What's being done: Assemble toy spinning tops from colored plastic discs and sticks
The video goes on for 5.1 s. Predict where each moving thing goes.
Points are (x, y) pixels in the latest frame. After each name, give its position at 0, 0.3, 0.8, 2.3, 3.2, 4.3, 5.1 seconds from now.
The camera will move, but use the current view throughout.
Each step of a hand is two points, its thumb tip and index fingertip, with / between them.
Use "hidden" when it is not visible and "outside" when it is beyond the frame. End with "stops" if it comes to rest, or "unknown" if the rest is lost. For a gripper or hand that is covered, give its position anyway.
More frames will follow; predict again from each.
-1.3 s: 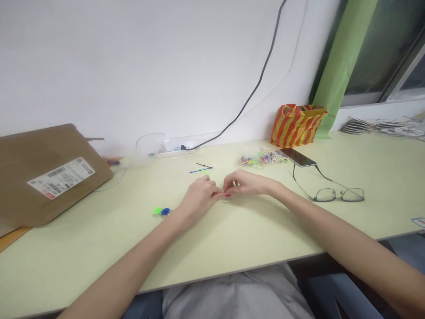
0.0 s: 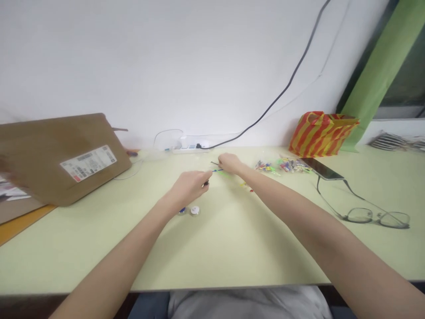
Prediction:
black plastic disc: (206, 183) (209, 178) (212, 178) (234, 182) (234, 183) (233, 183) (230, 178)
black plastic stick: (216, 164) (218, 170) (220, 168) (238, 180) (235, 183) (236, 182) (235, 177)
left hand: (204, 183)/(204, 187) (208, 180)/(212, 176) (215, 180)/(216, 180) (233, 186)/(232, 187) (234, 188)/(240, 185) (239, 189)/(234, 186) (238, 187)/(230, 186)
right hand: (221, 165)/(221, 165) (220, 166)/(218, 165) (222, 167)/(220, 168) (236, 184)/(237, 182) (236, 187)/(240, 183) (244, 184)/(237, 180) (253, 182)/(240, 166)

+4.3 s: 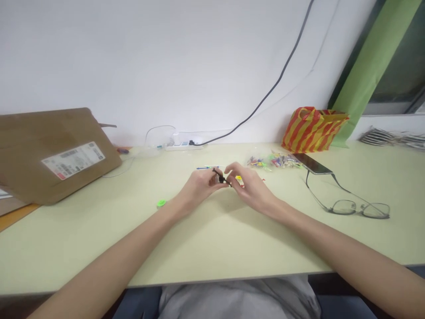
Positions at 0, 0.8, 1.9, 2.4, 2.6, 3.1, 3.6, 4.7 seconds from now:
black plastic disc: (222, 179) (220, 175) (223, 179) (223, 179) (221, 177) (223, 179) (224, 181) (229, 183)
left hand: (228, 185)/(224, 182) (227, 183)/(219, 182) (227, 189)/(222, 186) (226, 187)/(222, 186) (225, 186)/(221, 185) (226, 187)/(222, 186) (224, 189)/(223, 190) (235, 195)/(235, 188)
right hand: (233, 180)/(225, 176) (241, 178)/(229, 162) (251, 182)/(225, 150) (252, 180)/(227, 148) (251, 183)/(227, 153) (249, 184)/(225, 151) (238, 181)/(219, 162) (236, 183)/(229, 183)

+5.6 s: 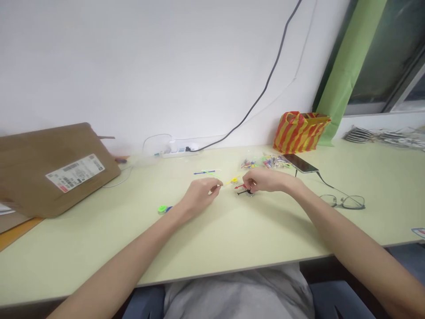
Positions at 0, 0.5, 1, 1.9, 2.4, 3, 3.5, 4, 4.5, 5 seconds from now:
white plastic disc: hidden hidden hidden (184, 210) (201, 195) (207, 196) (210, 202) (217, 201) stops
white plastic stick: hidden hidden hidden (215, 170) hidden hidden (217, 186) (225, 188) (226, 184) (224, 188)
left hand: (217, 188)/(223, 189) (218, 188)/(224, 190) (219, 189)/(224, 191) (189, 210)/(185, 202) (202, 195)/(195, 199) (201, 197)/(201, 202) (207, 201)/(207, 207) (217, 198)/(217, 204) (221, 200)/(216, 201) (222, 203)/(221, 202)
right hand: (256, 190)/(253, 192) (232, 190)/(223, 178) (232, 179)/(234, 177) (227, 191)/(217, 186) (215, 170)/(210, 170) (217, 165)/(213, 164) (229, 185)/(225, 190) (223, 186)/(223, 188) (222, 183)/(222, 182) (220, 188)/(224, 188)

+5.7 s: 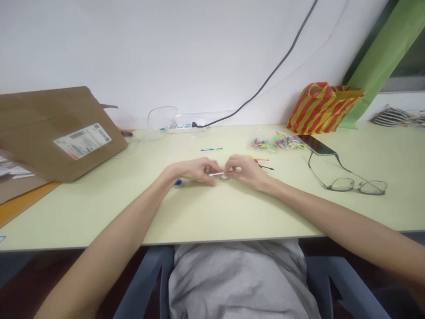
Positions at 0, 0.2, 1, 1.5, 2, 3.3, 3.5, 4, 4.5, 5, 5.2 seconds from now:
white plastic stick: (218, 174) (222, 175) (217, 172) (209, 175) (214, 175) (219, 174) (219, 175) (230, 174) (230, 174) (232, 171) (233, 171)
left hand: (217, 186)/(223, 180) (220, 184)/(223, 181) (222, 177)/(225, 179) (221, 175)/(220, 180) (219, 174)/(222, 179) (212, 174)/(220, 180) (213, 176)/(222, 180) (225, 180)/(224, 181) (225, 180)/(223, 180) (230, 178)/(229, 178) (236, 178)/(237, 178)
right hand: (227, 173)/(226, 176) (228, 173)/(227, 177) (233, 171)/(221, 175) (225, 174)/(212, 176) (231, 171)/(219, 176) (225, 171)/(222, 176) (225, 173)/(223, 178) (227, 177)/(224, 181) (225, 178)/(224, 181) (228, 174)/(226, 176) (237, 175)/(236, 180)

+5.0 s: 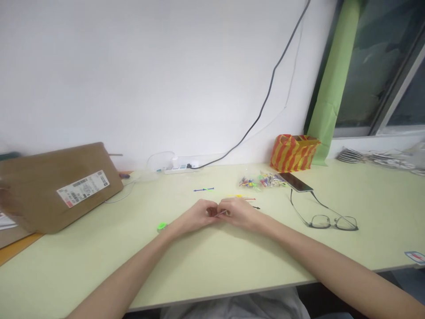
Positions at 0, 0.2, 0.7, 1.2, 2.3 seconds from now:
white plastic disc: (221, 217) (223, 216) (228, 213) (230, 213) (228, 216)
left hand: (222, 220)/(221, 220) (227, 221)/(228, 221) (231, 216)/(230, 216) (231, 216)/(231, 216) (231, 219)/(230, 220)
right hand: (220, 216)/(219, 218) (229, 217)/(228, 222) (235, 212)/(234, 217) (235, 210)/(235, 215) (232, 214)/(232, 219)

